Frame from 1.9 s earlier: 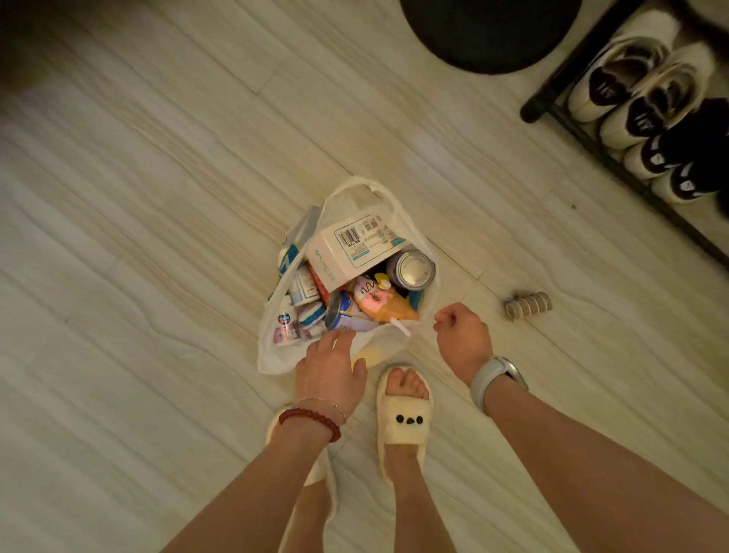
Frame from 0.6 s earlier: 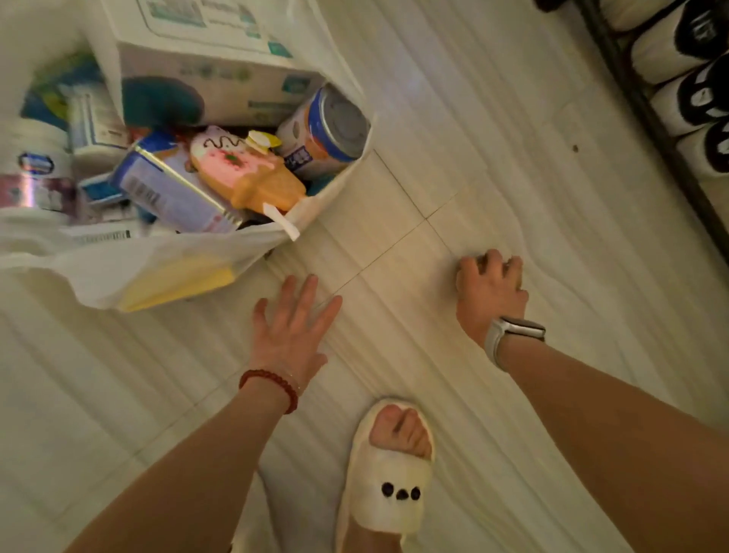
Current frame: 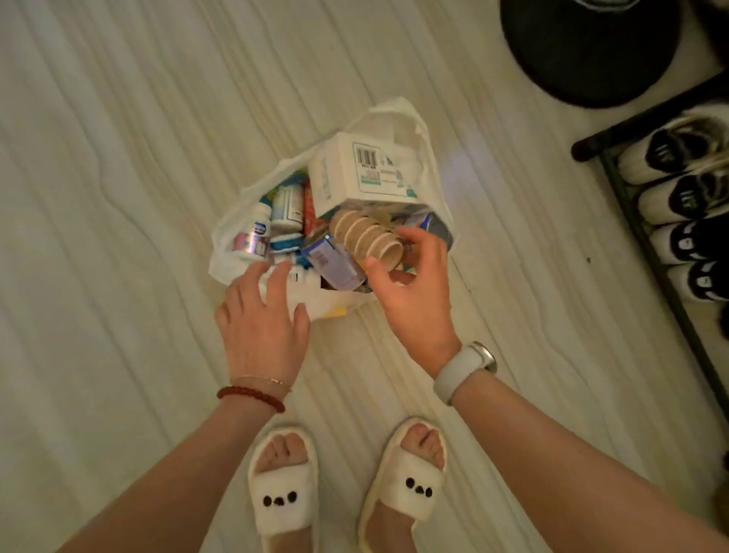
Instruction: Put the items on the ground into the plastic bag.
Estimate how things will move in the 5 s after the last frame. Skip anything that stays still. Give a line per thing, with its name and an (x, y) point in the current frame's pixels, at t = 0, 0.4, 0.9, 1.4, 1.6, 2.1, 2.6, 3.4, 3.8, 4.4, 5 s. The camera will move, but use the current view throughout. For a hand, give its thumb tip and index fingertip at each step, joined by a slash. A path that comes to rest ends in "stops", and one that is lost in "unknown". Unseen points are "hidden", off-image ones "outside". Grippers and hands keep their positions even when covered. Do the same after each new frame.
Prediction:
white plastic bag: (336, 217) (336, 217) (336, 217) (336, 217) (336, 217) (336, 217) (336, 217) (336, 217) (336, 217) (336, 217) (346, 232)
striped cardboard roll: (367, 238) (296, 221) stops
black cosmetic tube: hidden hidden outside outside outside outside outside hidden (113, 391) (295, 263) (298, 279)
yellow rubber duck: hidden hidden (95, 543) (95, 543) (95, 543) (95, 543) outside hidden (430, 294) (375, 226) (375, 233)
left hand: (302, 309)/(288, 271) (267, 349)/(262, 339) outside unknown
right hand: (363, 258)/(388, 230) (321, 266)/(330, 238) (88, 225)/(104, 152) unknown

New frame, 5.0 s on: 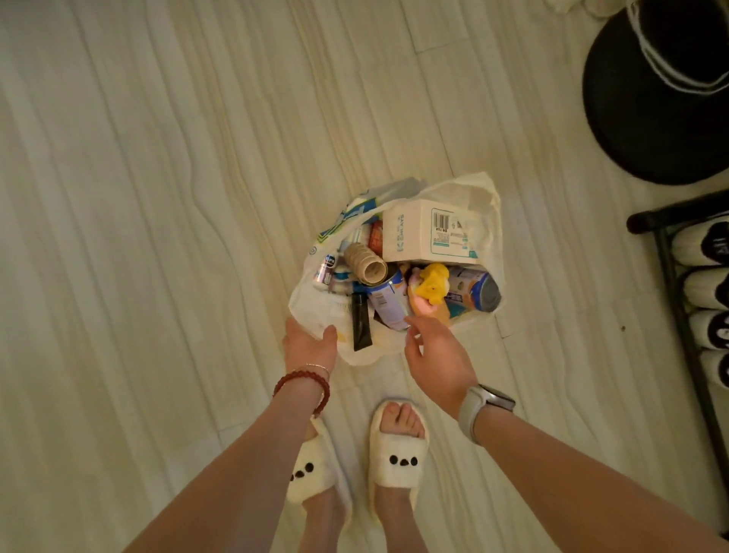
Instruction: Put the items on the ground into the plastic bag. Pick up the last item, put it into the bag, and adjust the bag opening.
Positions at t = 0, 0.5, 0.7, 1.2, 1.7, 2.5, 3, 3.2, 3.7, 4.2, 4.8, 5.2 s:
black cosmetic tube: (361, 320) (355, 306) (349, 301) (349, 301) hidden hidden hidden hidden hidden hidden hidden hidden
left hand: (331, 322)/(292, 313) (310, 334)/(315, 346) (310, 340)/(305, 333) unknown
right hand: (409, 335)/(404, 315) (364, 322)/(366, 323) (374, 313)/(376, 294) unknown

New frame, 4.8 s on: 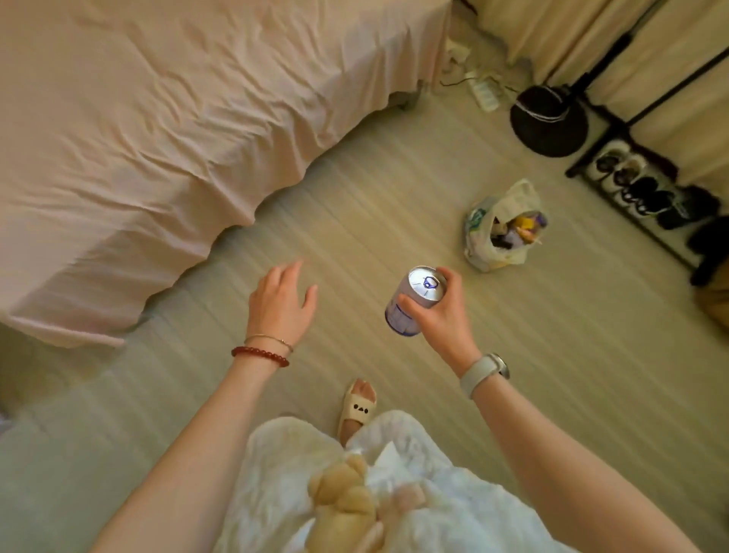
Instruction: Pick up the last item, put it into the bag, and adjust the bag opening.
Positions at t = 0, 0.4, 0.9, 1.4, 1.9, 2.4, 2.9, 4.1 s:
white plastic bag: (503, 228) (503, 228) (503, 228) (503, 228) (503, 228) (509, 229) (505, 233) (521, 236)
lavender drink can: (415, 301) (566, 236) (619, 174) (549, 222) (509, 239) (504, 241) (504, 241) hidden
left hand: (312, 282)/(299, 256) (488, 172)/(486, 153) (576, 103)/(577, 97) (550, 171)/(553, 166) (525, 199)/(529, 185) (539, 191)/(531, 192) (545, 189)/(536, 191) (551, 211)/(548, 216)
right hand: (398, 299)/(431, 268) (558, 222)/(602, 213) (616, 162)/(644, 176) (550, 217)/(562, 229) (515, 234)/(523, 243) (514, 237)/(528, 259) (525, 252)/(518, 256) (544, 231)/(537, 234)

